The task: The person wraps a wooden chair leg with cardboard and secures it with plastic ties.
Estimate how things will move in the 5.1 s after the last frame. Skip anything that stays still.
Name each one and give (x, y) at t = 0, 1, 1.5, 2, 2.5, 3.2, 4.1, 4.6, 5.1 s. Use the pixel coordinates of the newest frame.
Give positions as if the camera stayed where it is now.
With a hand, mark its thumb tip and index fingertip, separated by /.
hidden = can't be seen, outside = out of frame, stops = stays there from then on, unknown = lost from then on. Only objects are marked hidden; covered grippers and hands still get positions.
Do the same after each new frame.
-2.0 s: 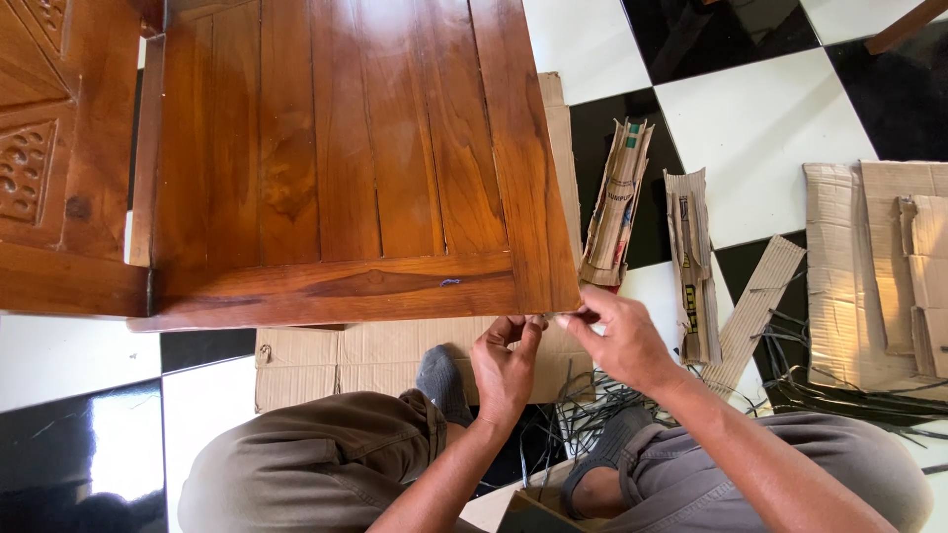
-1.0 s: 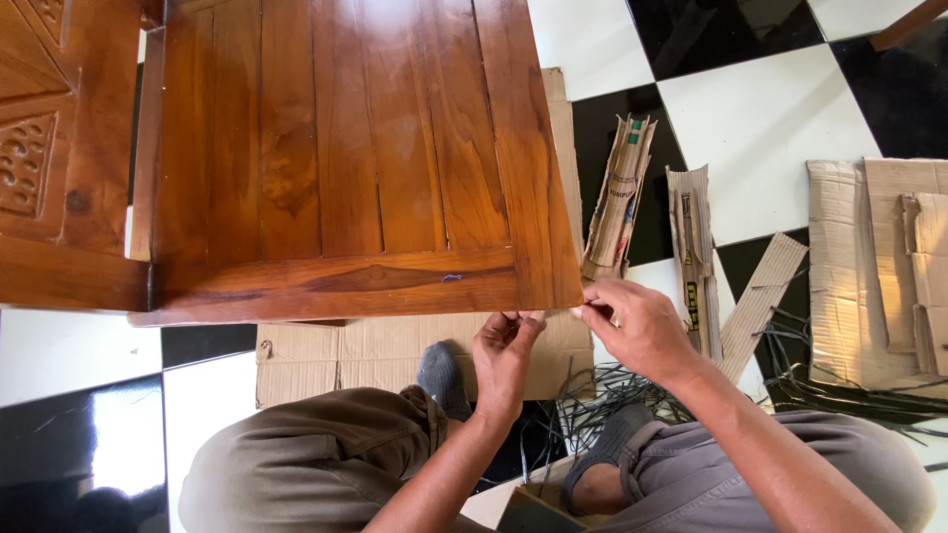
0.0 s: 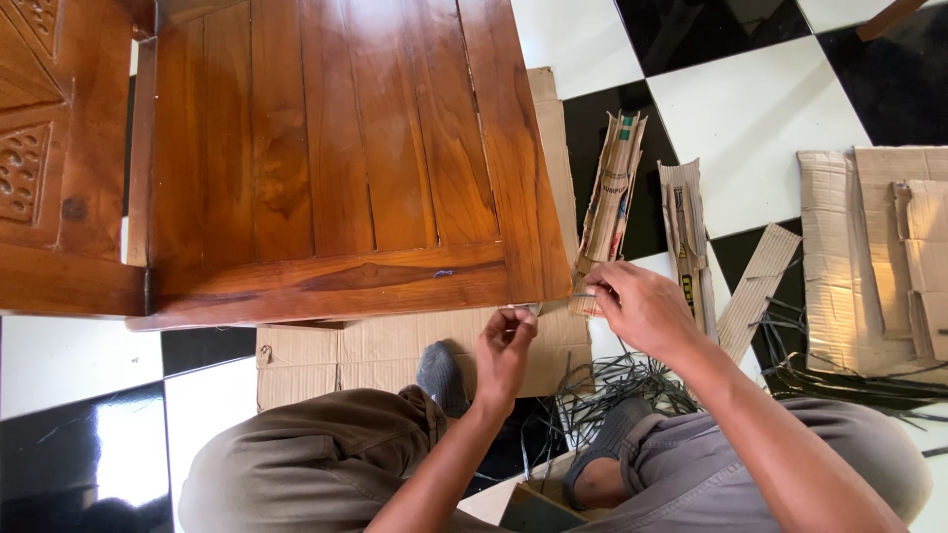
thin black plastic tie: (539, 303) (553, 257) stops
thin black plastic tie: hidden (642, 323) (640, 290) (610, 319) (563, 306) hidden hidden (539, 264) (538, 262)
left hand: (533, 315)/(532, 321) (551, 374)/(546, 361) (558, 359)/(555, 355) (626, 351)/(618, 340) (546, 297)/(550, 306) (513, 243)/(512, 247) (483, 259)/(491, 254) (508, 280)/(507, 282) (511, 267)/(511, 270)
right hand: (595, 291)/(590, 282) (652, 337)/(645, 326) (645, 300)/(646, 302) (606, 311)/(603, 315) (576, 316)/(578, 316) (544, 235)/(549, 234) (547, 234)/(552, 240) (563, 256)/(564, 257) (561, 252)/(558, 253)

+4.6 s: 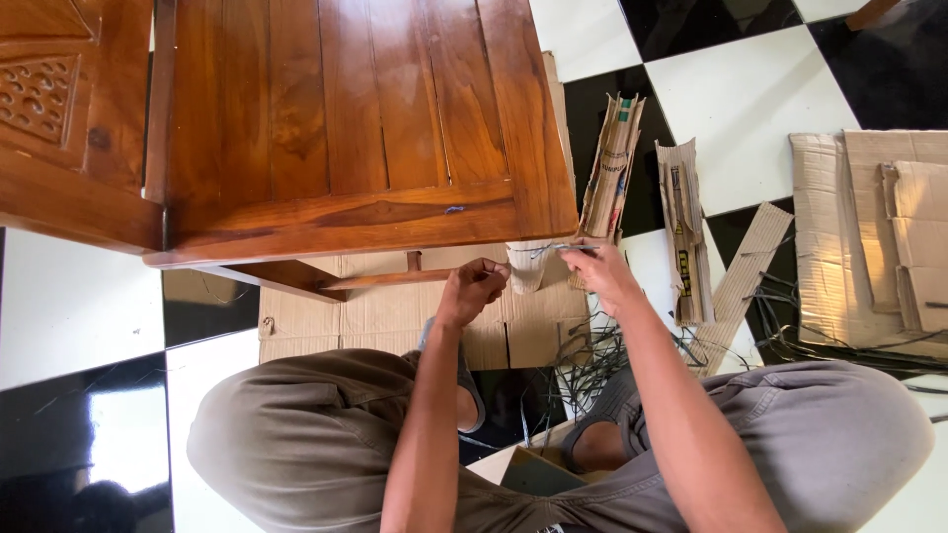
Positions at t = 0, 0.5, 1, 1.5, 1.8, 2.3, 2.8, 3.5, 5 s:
thin black plastic tie: (536, 261) (536, 256) (539, 261) (541, 266) (540, 278) (551, 277) (523, 265) (536, 262) (533, 264)
left hand: (506, 275)/(506, 277) (509, 261)/(509, 264) (517, 269)/(519, 273) (543, 267)/(544, 270) (541, 264)/(539, 266) (548, 269)/(545, 271) (543, 278)/(543, 279) (544, 274)/(546, 275) (545, 268)/(539, 254)
right hand: (560, 253)/(561, 254) (558, 246)/(555, 248) (559, 255)/(557, 257) (551, 275)/(545, 283) (545, 289)/(543, 297) (562, 297)/(558, 288) (527, 267)/(528, 263) (551, 269)/(536, 260) (551, 263)/(543, 260)

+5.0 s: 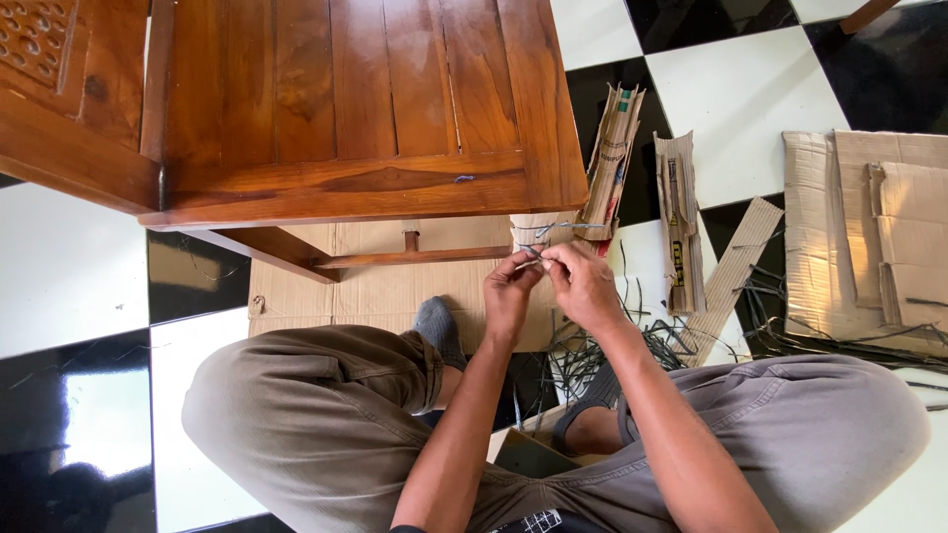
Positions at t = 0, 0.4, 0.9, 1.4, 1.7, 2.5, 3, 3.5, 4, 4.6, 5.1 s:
thin black plastic tie: (533, 261) (540, 259) (534, 243) (535, 239) (534, 241) (540, 248) (544, 247) (537, 242) (533, 243) (533, 235) (536, 233)
left hand: (544, 265)/(539, 250) (545, 270)/(543, 266) (518, 262)/(519, 257) (517, 260)/(534, 257) (521, 264)/(535, 262) (544, 259)/(543, 253) (546, 262)/(547, 258) (544, 268)/(549, 260) (528, 259)/(541, 249) (533, 236)/(536, 243) (533, 238)/(538, 242)
right hand: (551, 260)/(543, 257) (554, 263)/(546, 259) (564, 227)/(569, 224) (552, 224)/(552, 225) (556, 231)/(553, 231) (548, 256)/(547, 259) (554, 237)/(551, 240) (544, 241)/(540, 240) (543, 247)/(544, 243) (547, 241)/(538, 240) (550, 235)/(554, 232)

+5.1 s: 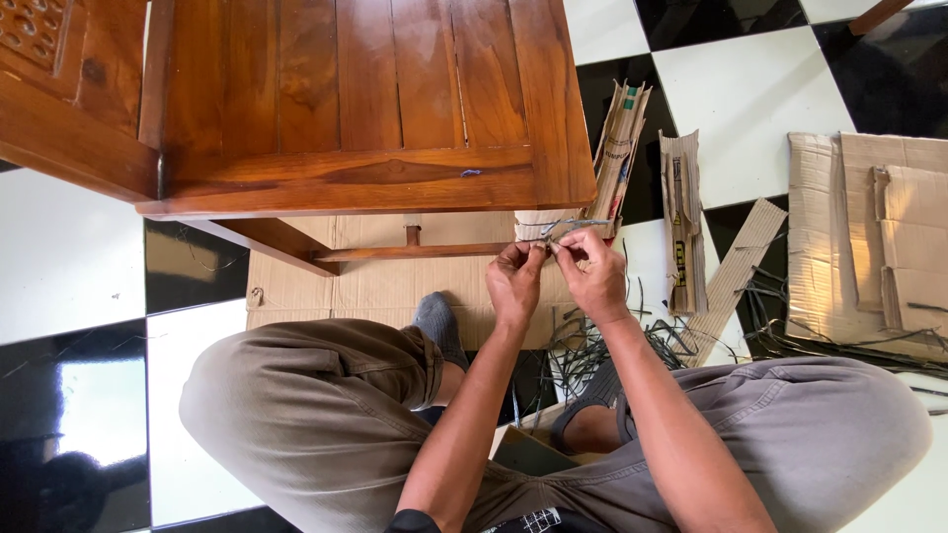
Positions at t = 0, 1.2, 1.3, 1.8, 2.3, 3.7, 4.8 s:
right hand: (558, 247)/(562, 244) (546, 258)/(542, 256) (547, 259)/(544, 255) (561, 257)/(563, 253) (572, 243)/(568, 239) (555, 249)/(551, 247) (553, 258)/(543, 251)

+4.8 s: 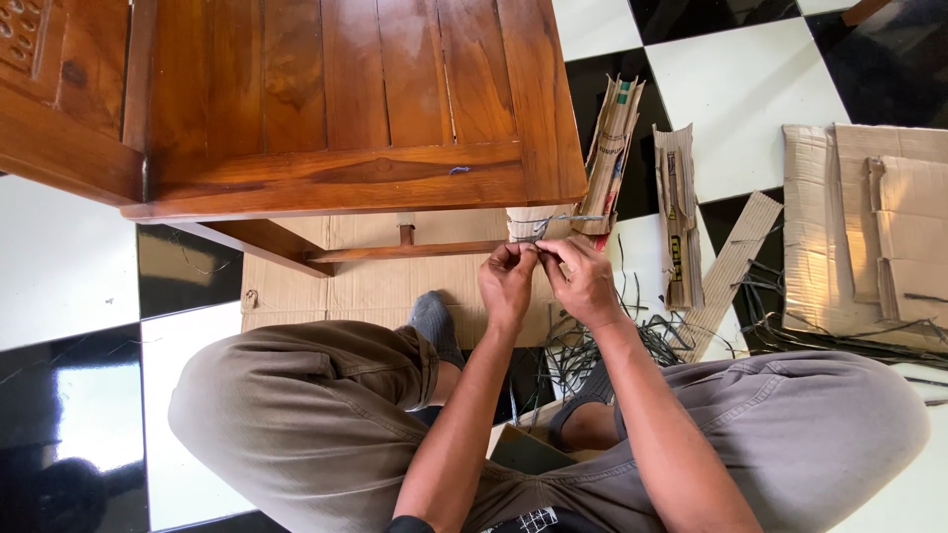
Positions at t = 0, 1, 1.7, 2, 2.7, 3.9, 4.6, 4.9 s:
left hand: (534, 252)/(536, 254) (534, 252)/(534, 251) (532, 252)/(534, 247) (534, 249)/(533, 245) (524, 247)/(528, 251) (507, 251)/(500, 246) (474, 255)/(435, 241) (491, 260)/(445, 238)
right hand: (544, 252)/(534, 246) (545, 250)/(545, 250) (542, 251)/(537, 245) (543, 250)/(538, 245) (572, 230)/(573, 222) (550, 259)/(549, 253) (537, 260)/(537, 232) (531, 267)/(537, 238)

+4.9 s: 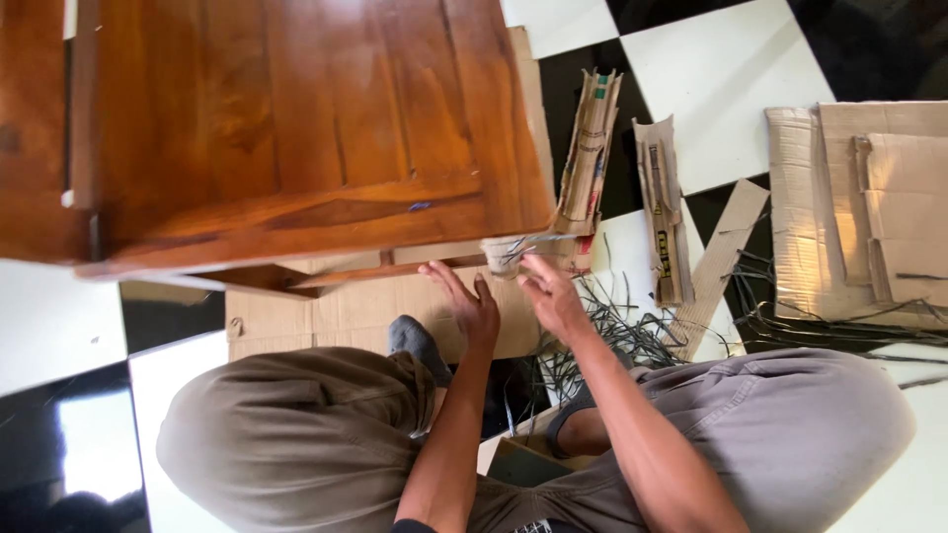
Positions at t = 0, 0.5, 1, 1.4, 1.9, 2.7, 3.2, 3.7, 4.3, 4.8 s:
thin black plastic tie: hidden hidden (609, 291) (596, 292) (563, 308) (600, 276) (532, 261) (472, 248) (517, 246) (518, 253)
left hand: (478, 275)/(430, 257) (439, 276)/(403, 263) (452, 299)/(438, 298) (549, 308)/(553, 306) (554, 297)/(552, 299) (447, 239)/(447, 236) (481, 235)/(498, 244) (457, 253)/(456, 259) (494, 263)/(497, 261) (499, 259)/(497, 264)
right hand: (518, 282)/(523, 251) (500, 309)/(492, 280) (614, 297)/(617, 292) (615, 293)/(602, 286) (579, 317)/(570, 312) (617, 249)/(618, 260) (511, 220)/(514, 224) (520, 223)/(516, 225) (523, 242)/(528, 257) (530, 251)/(529, 261)

